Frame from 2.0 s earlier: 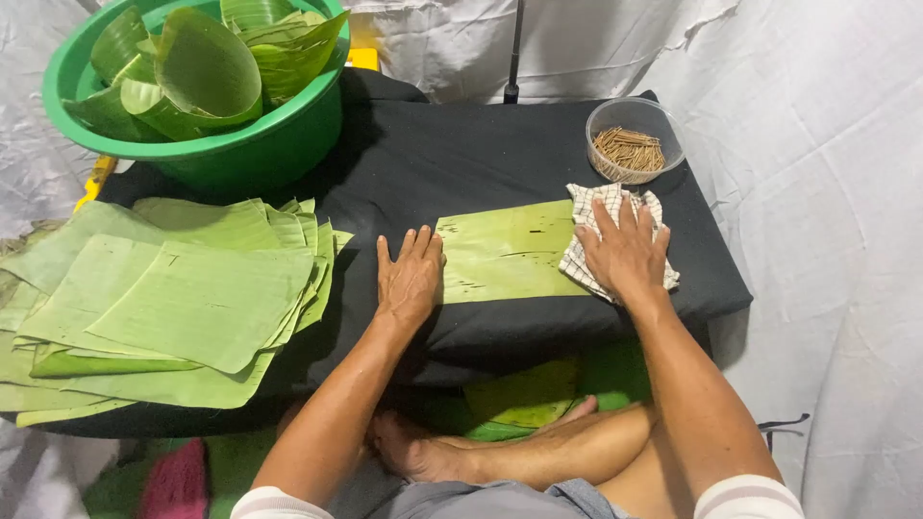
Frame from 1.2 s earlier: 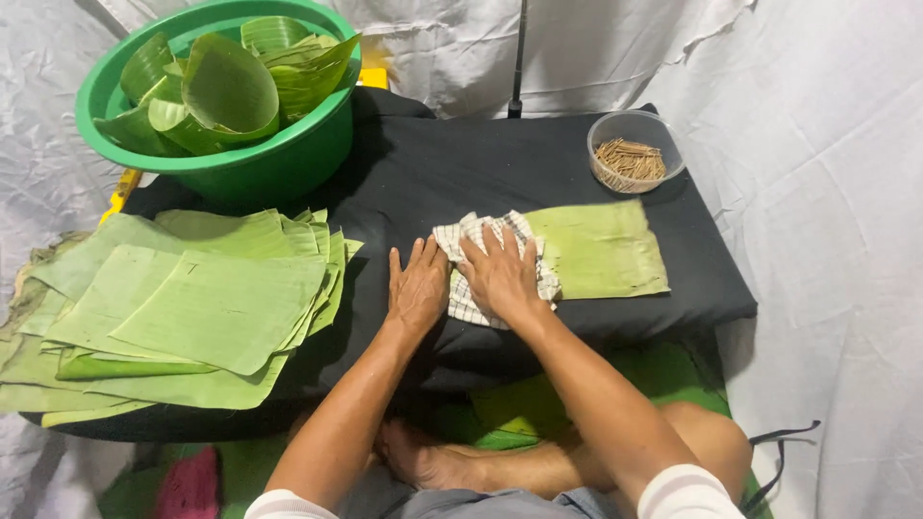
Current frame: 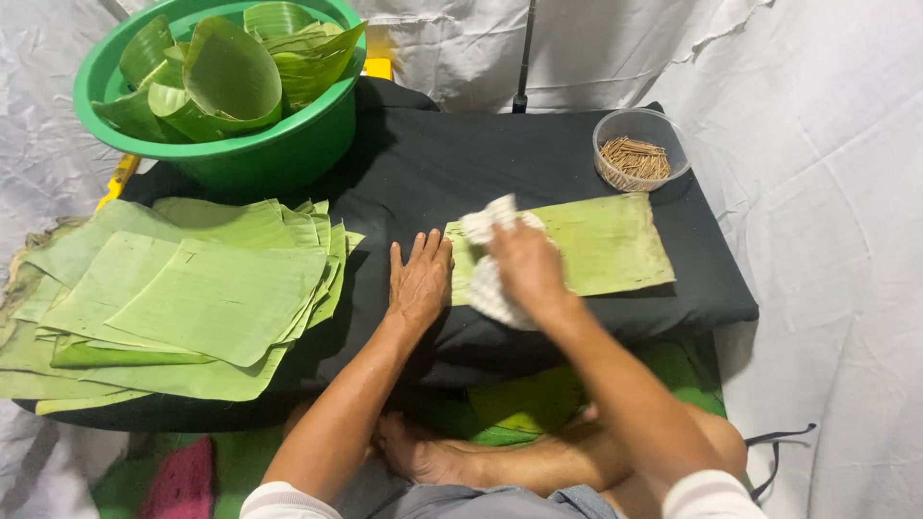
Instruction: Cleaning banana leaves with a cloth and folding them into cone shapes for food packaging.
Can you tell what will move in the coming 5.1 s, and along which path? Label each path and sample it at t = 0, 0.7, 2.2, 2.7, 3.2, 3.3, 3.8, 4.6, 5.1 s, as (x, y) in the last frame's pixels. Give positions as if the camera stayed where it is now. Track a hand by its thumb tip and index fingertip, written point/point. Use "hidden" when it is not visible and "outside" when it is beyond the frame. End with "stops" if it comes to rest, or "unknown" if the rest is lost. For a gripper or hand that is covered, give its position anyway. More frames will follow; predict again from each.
rectangular green banana leaf piece: (565, 249) (550, 251) (539, 207) (518, 242) (526, 254) (530, 254) (554, 251) (520, 255) (573, 246)
white checkered cloth: (502, 262) (634, 246) (663, 269) (666, 239) (711, 232) (703, 224) (493, 246) (617, 234) (512, 243)
left hand: (449, 260)/(445, 241) (448, 256)/(444, 236) (431, 175)/(446, 175) (433, 276)/(440, 277) (430, 292)/(439, 289) (436, 294)/(442, 288) (449, 295)/(444, 287) stops
right hand: (499, 248)/(495, 227) (616, 229)/(622, 210) (648, 180)/(633, 174) (632, 260)/(628, 244) (736, 236)/(748, 201) (734, 229)/(744, 188) (466, 260)/(467, 230) (600, 220)/(595, 212) (475, 250)/(483, 227)

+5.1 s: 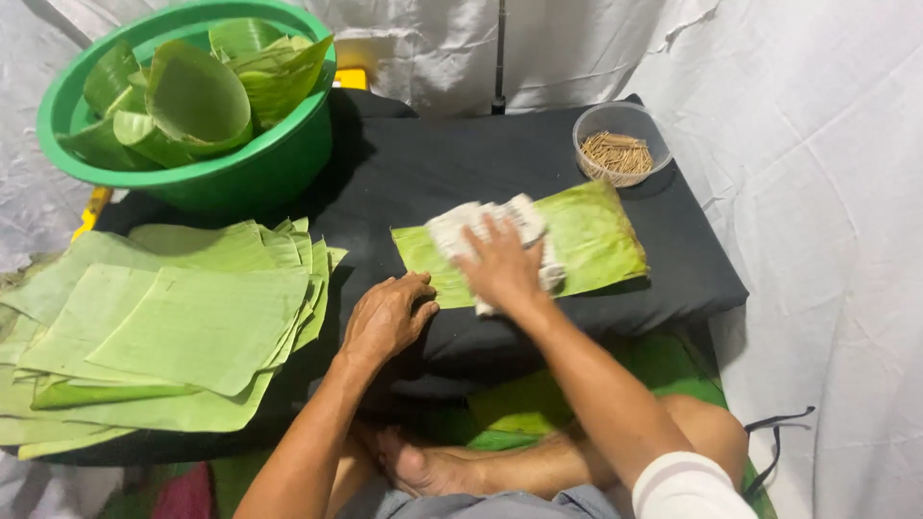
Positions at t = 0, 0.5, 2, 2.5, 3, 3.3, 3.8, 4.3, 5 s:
rectangular green banana leaf piece: (555, 245) (505, 257) (536, 243) (519, 254) (517, 248) (506, 248) (513, 229) (518, 251) (520, 250)
white checkered cloth: (493, 248) (615, 239) (474, 254) (667, 253) (692, 266) stops
left hand: (434, 306)/(434, 292) (431, 308)/(432, 294) (433, 306)/(432, 293) (434, 307)/(433, 294) (424, 259)/(423, 213) (408, 227)/(411, 213) (413, 288)/(413, 288) (522, 299)/(517, 264) (513, 255)/(504, 238)
right hand: (458, 257)/(464, 233) (606, 219)/(599, 210) (442, 252)/(441, 238) (638, 231)/(636, 219) (592, 205)/(569, 178) (582, 191)/(575, 191) (610, 270)/(605, 260) (601, 228)/(621, 209) (595, 250)/(597, 219)

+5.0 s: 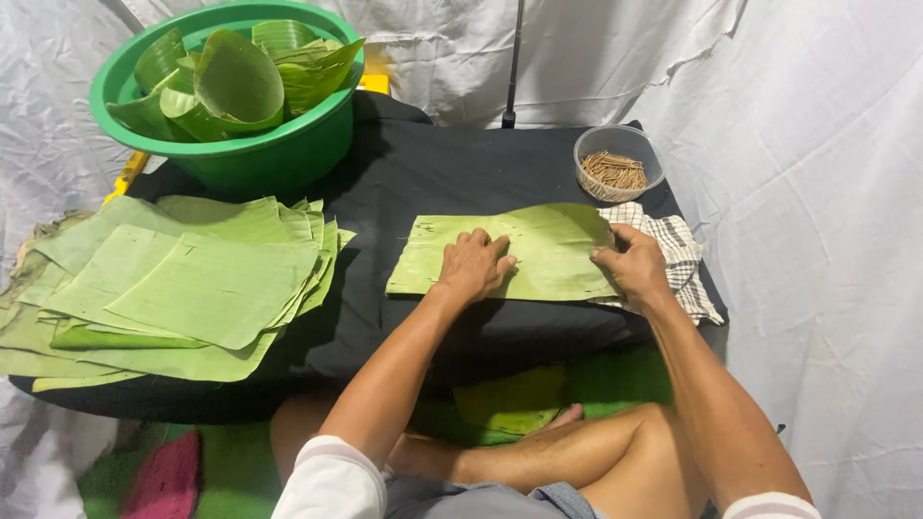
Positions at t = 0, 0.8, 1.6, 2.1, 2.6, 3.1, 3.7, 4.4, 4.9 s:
rectangular green banana leaf piece: (519, 254) (522, 268) (519, 267) (538, 250) (563, 302) (534, 247) (514, 244) (505, 266) (487, 266)
left hand: (512, 258)/(505, 243) (510, 250)/(523, 230) (499, 243)/(504, 235) (470, 253)/(482, 241) (516, 289)/(529, 293) (496, 253)/(498, 237) (501, 261)/(501, 235) (505, 265)/(502, 198) (477, 251)/(467, 183)
right hand: (590, 259)/(594, 231) (588, 274)/(574, 273) (589, 274)/(584, 278) (603, 265)/(608, 246) (593, 258)/(596, 234) (575, 284)/(566, 246) (522, 267)/(534, 232) (507, 292)/(513, 249) (546, 268)/(518, 267)

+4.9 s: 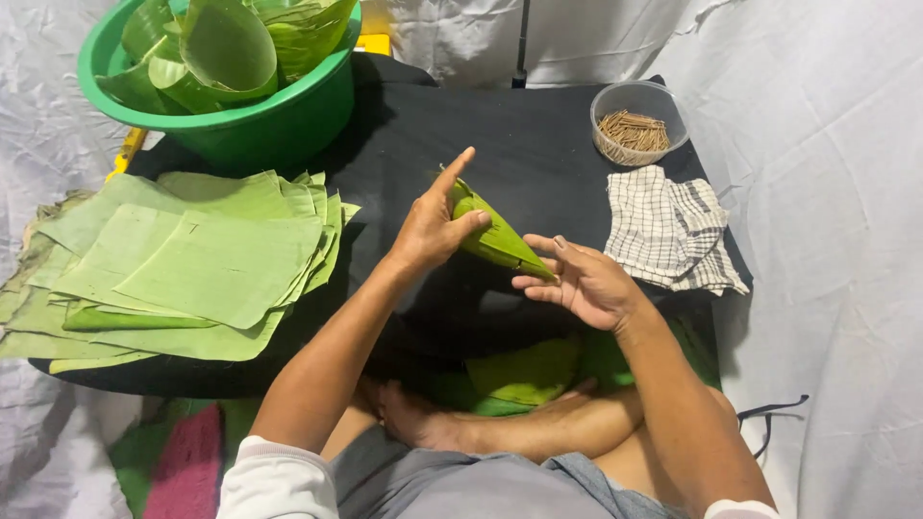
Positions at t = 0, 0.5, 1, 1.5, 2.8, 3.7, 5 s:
left hand: (486, 223)/(473, 150) (483, 219)/(474, 169) (486, 231)/(478, 178) (488, 240)/(487, 176) (485, 238)/(473, 170) (471, 246)/(447, 164) (485, 231)/(462, 175)
right hand: (559, 239)/(530, 238) (531, 265)/(532, 231) (543, 255)/(537, 230) (511, 271)/(518, 240) (511, 261)/(511, 245) (519, 251)/(510, 239) (517, 264)/(519, 225)

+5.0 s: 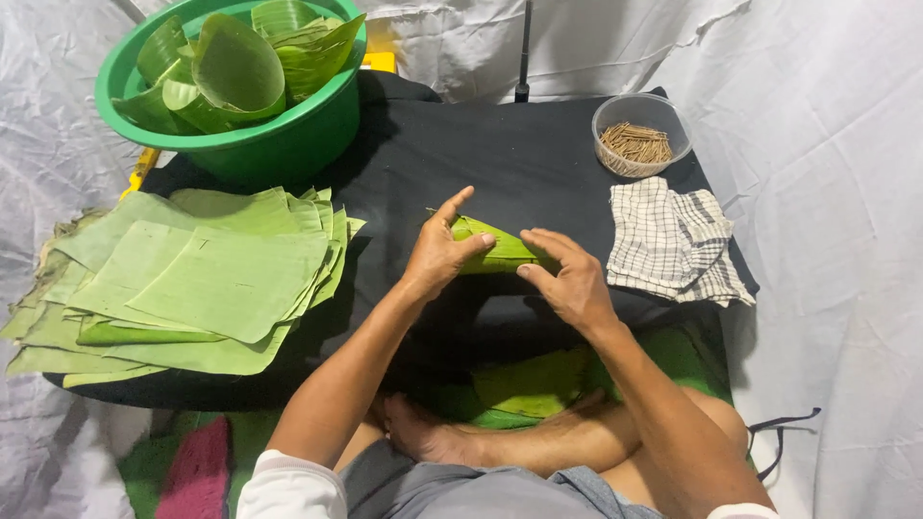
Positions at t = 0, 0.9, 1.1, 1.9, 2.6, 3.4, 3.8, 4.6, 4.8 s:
rectangular green banana leaf piece: (496, 248) (498, 249) (497, 251) (501, 245) (533, 216) (543, 207) (536, 211) (479, 236) (475, 239)
left hand: (489, 240)/(466, 184) (481, 244)/(473, 178) (483, 247)/(478, 176) (485, 247)/(478, 186) (527, 214)/(510, 148) (541, 207)/(524, 151) (528, 212)/(510, 159) (479, 249)/(437, 190) (483, 255)/(442, 200)
right hand: (520, 272)/(523, 234) (549, 243)/(530, 240) (533, 258)/(522, 247) (530, 272)/(528, 250) (630, 195)/(630, 182) (628, 155)/(627, 149) (642, 133)/(634, 132) (508, 261)/(504, 251) (504, 266)/(498, 257)

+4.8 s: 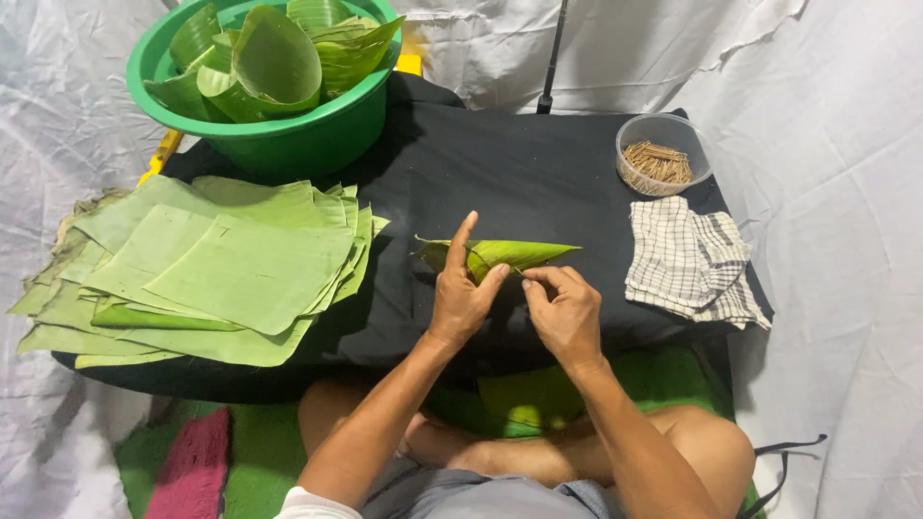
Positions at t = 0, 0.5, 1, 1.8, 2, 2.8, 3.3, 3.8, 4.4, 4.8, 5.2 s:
rectangular green banana leaf piece: (505, 255) (502, 262) (507, 265) (514, 265) (513, 266) (523, 230) (537, 242) (531, 242) (525, 251) (522, 259) (519, 315)
small wooden toothpick: (518, 271) (517, 280) hidden hidden hidden (544, 248) hidden hidden hidden hidden hidden
left hand: (511, 271)/(476, 214) (516, 280)/(481, 227) (504, 265)/(467, 230) (510, 271)/(478, 233) (506, 270)/(475, 221) (522, 254)/(470, 222) (541, 298)/(521, 222) (522, 298)/(510, 222) (503, 302)/(504, 231) (498, 305)/(502, 237) (497, 345)/(522, 295)
right hand: (531, 283)/(526, 274) (526, 284)/(525, 277) (527, 283)/(526, 275) (527, 281)/(544, 284) (523, 285)/(543, 287) (555, 275)/(556, 263) (576, 252)/(563, 247) (539, 274)/(553, 240) (529, 272)/(534, 269) (523, 292)/(526, 273) (549, 290)/(531, 249)

